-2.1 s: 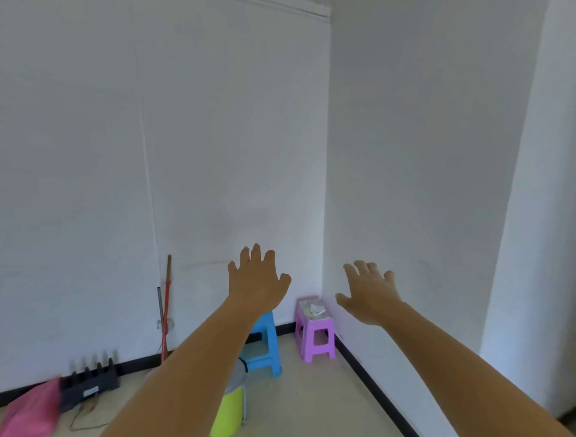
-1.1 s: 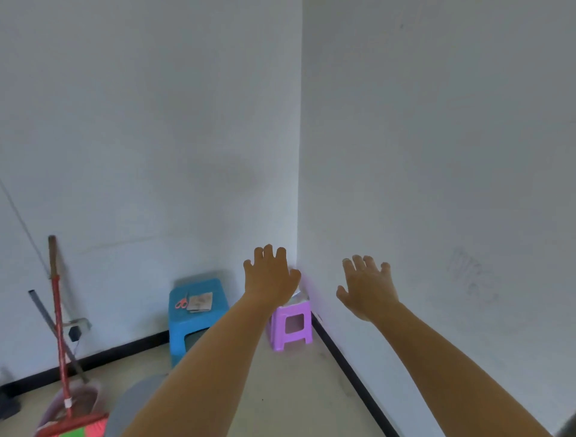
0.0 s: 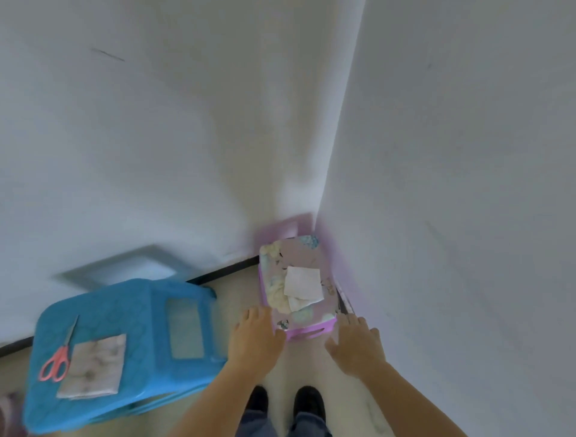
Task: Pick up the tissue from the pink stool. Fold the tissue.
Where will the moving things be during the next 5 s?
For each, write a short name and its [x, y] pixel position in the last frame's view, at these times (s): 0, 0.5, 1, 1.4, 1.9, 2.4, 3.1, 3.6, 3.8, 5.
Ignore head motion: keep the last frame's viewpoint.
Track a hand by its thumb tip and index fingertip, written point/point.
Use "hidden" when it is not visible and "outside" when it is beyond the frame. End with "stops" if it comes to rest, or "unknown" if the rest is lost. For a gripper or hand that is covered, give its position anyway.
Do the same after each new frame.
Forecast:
white tissue: [303, 287] [303, 287] [312, 283] [407, 392] hidden hidden hidden hidden hidden hidden
left hand: [280, 322]/[271, 304] [287, 304]/[275, 283] [283, 298]/[280, 280] [337, 349]/[348, 312] unknown
right hand: [328, 333]/[335, 312] [318, 316]/[310, 291] [326, 291]/[320, 295] [450, 408]/[436, 418] unknown

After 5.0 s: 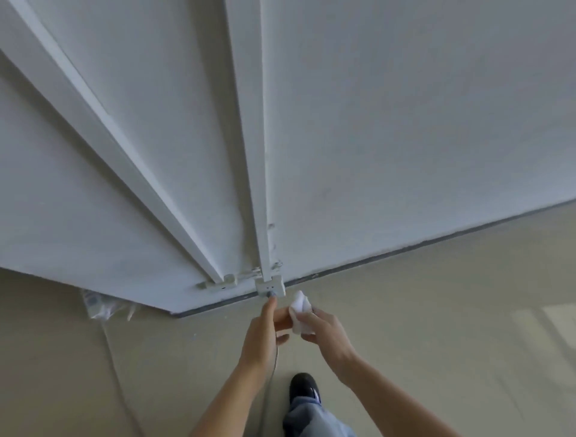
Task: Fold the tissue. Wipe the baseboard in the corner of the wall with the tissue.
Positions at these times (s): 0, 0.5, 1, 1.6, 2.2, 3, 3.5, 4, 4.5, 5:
white tissue: [301, 312] [226, 316] [198, 335] [184, 317] [179, 319] [198, 317] [178, 319] [200, 321] [232, 303] [211, 311]
left hand: [275, 298]/[303, 311] [209, 316]/[217, 319] [173, 311]/[175, 312] [176, 309]/[169, 318] [173, 309]/[164, 322] [172, 310]/[168, 319] [173, 311]/[164, 323] [173, 311]/[164, 323] [182, 313]/[175, 307] [186, 310]/[174, 306]
right hand: [295, 316]/[291, 325] [229, 312]/[226, 321] [199, 337]/[199, 340] [187, 320]/[180, 317] [179, 324]/[171, 320] [200, 320]/[195, 318] [180, 324]/[174, 321] [205, 321]/[200, 321] [237, 303]/[229, 304] [216, 314]/[210, 312]

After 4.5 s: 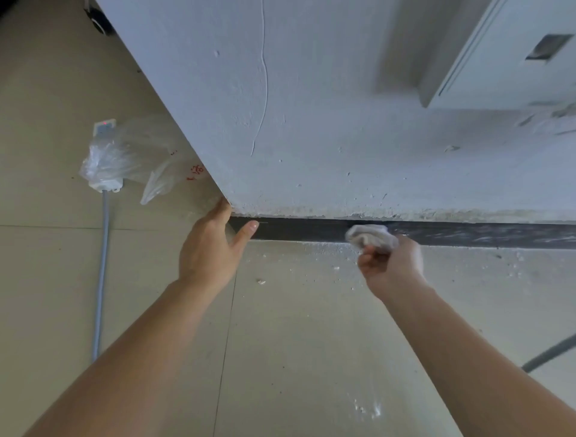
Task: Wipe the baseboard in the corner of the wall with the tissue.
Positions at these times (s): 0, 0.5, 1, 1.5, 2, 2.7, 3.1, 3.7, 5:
white tissue: [372, 237] [315, 240] [340, 258] [442, 245] [272, 243] [226, 247] [239, 245] [249, 238] [398, 274]
left hand: [251, 216]/[239, 200] [264, 213]/[237, 199] [262, 212]/[239, 203] [260, 207]/[254, 217] [234, 205]/[230, 227] [234, 203]/[230, 220] [234, 202]/[228, 224] [234, 201]/[214, 228] [348, 218]/[316, 220]
right hand: [383, 243]/[368, 235] [323, 252]/[313, 241] [351, 260]/[339, 256] [444, 254]/[435, 236] [285, 249]/[272, 244] [226, 248]/[218, 244] [239, 251]/[234, 246] [249, 245]/[239, 238] [410, 272]/[401, 277]

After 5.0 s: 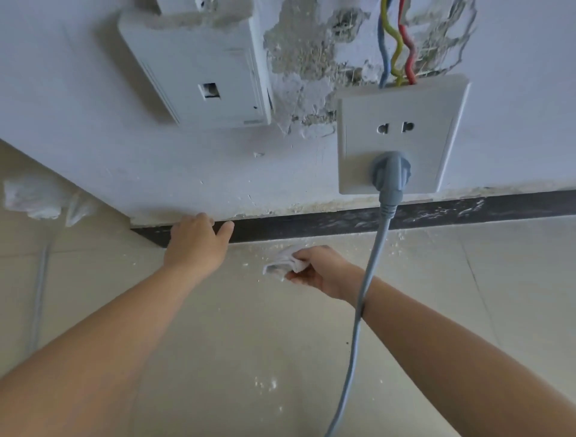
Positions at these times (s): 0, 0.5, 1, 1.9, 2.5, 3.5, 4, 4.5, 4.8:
white tissue: [285, 262] [321, 230] [304, 234] [408, 220] [262, 250] [337, 233] [428, 230] [452, 212] [370, 240]
left hand: [228, 219]/[210, 223] [245, 211]/[206, 215] stops
right hand: [296, 259]/[287, 264] [321, 238]/[316, 230] [313, 242]/[306, 234] [397, 230]/[389, 213] [276, 249]/[264, 252] [351, 243]/[341, 239] [437, 239]/[419, 232] [452, 229]/[439, 209] [383, 242]/[371, 242]

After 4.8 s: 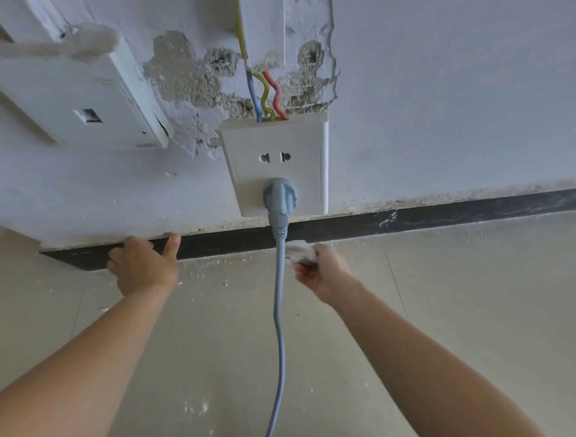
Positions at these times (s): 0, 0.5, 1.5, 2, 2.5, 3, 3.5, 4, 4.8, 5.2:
white tissue: [300, 252] [358, 230] [257, 250] [263, 266] [355, 231] [255, 245] [358, 230] [361, 244] [373, 240] [441, 217]
left hand: [174, 233]/[148, 247] [174, 232]/[150, 246] [221, 235]/[211, 245] [218, 241]/[207, 246] [223, 236]/[210, 248] [211, 258]/[204, 246] [296, 374]/[281, 386] [321, 253]/[342, 218] [323, 248]/[339, 223] [323, 250]/[333, 226]
right hand: [312, 254]/[301, 255] [371, 240]/[360, 234] [265, 252]/[256, 244] [276, 266]/[263, 263] [357, 241]/[342, 225] [263, 251]/[256, 247] [373, 238]/[361, 231] [375, 244]/[363, 244] [384, 235]/[374, 235] [435, 233]/[441, 217]

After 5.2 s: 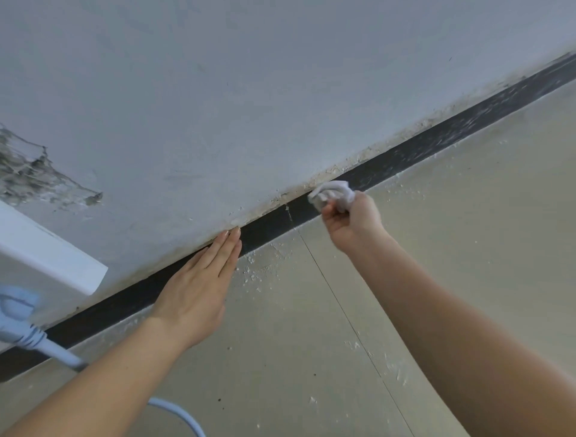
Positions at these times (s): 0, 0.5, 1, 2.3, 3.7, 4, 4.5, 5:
white tissue: [332, 195] [277, 235] [304, 235] [410, 220] [404, 190] [382, 210] [355, 191] [350, 209]
left hand: [210, 283]/[226, 246] [206, 287]/[223, 242] [241, 296]/[235, 240] [285, 254]/[263, 206] [318, 189]/[318, 183] [314, 197]/[316, 192] [313, 129]/[348, 71] [326, 134]/[360, 68]
right hand: [334, 214]/[330, 196] [290, 230]/[285, 228] [317, 235]/[305, 234] [429, 213]/[417, 217] [406, 170]/[419, 177] [386, 198]/[390, 206] [370, 196]/[354, 188] [358, 207]/[348, 205]

